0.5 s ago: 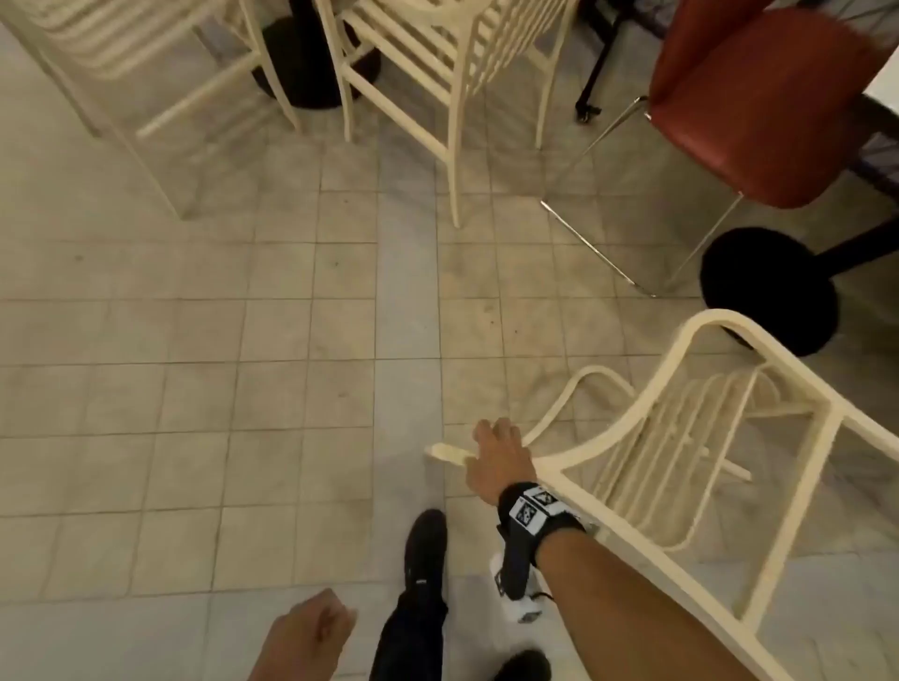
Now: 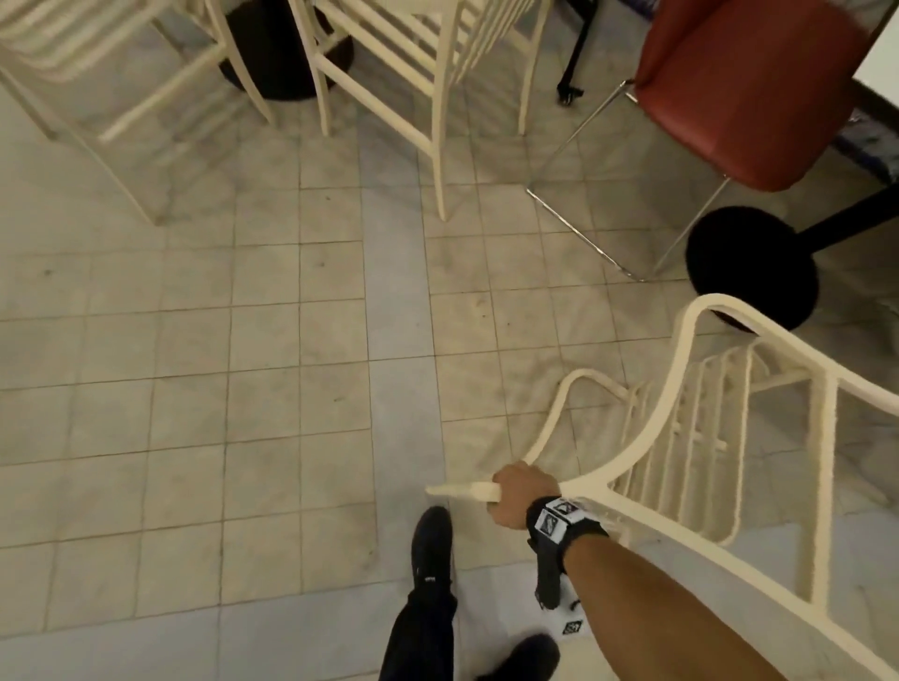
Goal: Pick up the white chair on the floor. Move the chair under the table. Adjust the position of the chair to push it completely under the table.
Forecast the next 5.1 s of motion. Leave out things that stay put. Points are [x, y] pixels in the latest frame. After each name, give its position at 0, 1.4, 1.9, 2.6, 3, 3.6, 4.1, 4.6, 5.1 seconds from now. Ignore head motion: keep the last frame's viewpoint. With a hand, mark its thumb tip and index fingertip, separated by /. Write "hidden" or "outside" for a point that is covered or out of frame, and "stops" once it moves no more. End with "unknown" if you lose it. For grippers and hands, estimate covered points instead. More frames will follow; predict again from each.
cream-white slatted armchair: [688, 456] outside outside outside outside outside outside outside outside
left hand: [536, 653]/[515, 671] outside outside/[845, 642] outside/[855, 663] [796, 570]/[724, 563] [821, 444]/[802, 447] outside outside outside/[868, 297]

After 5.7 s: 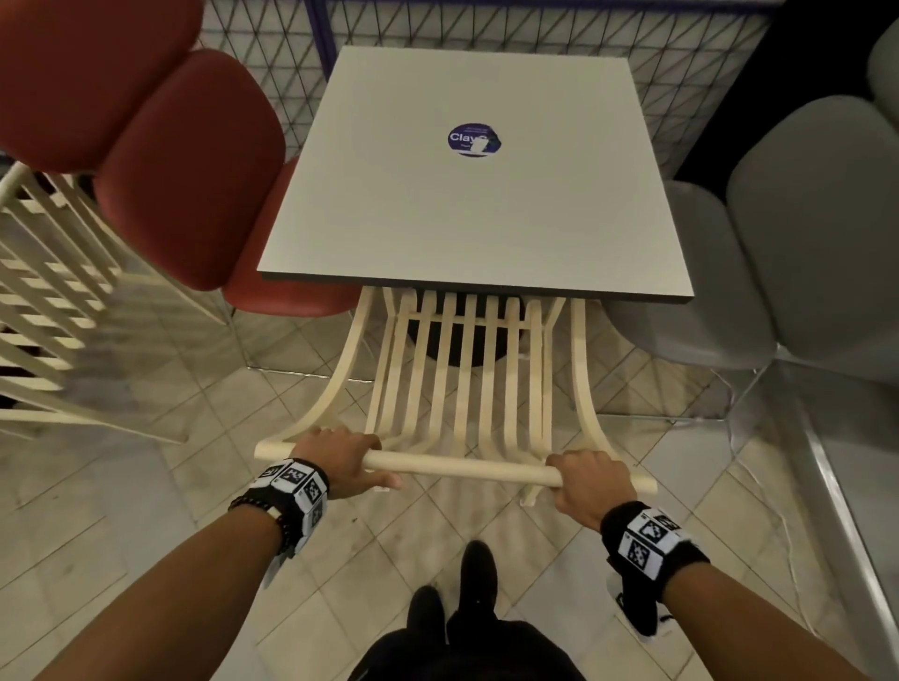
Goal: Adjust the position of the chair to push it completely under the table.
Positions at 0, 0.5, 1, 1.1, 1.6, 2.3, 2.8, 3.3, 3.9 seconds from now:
cream-white slatted armchair: [461, 396] [465, 385] [455, 400] [454, 400] [450, 403] [457, 380] [463, 377] stops
left hand: [407, 483]/[381, 458] [419, 467]/[389, 450] [395, 488]/[378, 469] [394, 488]/[376, 468] [377, 484]/[373, 466] [386, 449]/[388, 440] [394, 444]/[391, 436] stops
right hand: [557, 485]/[553, 474] [560, 468]/[555, 456] [538, 493]/[532, 477] [537, 495]/[533, 481] [536, 500]/[534, 486] [552, 459]/[544, 447] [554, 452]/[547, 442] stops

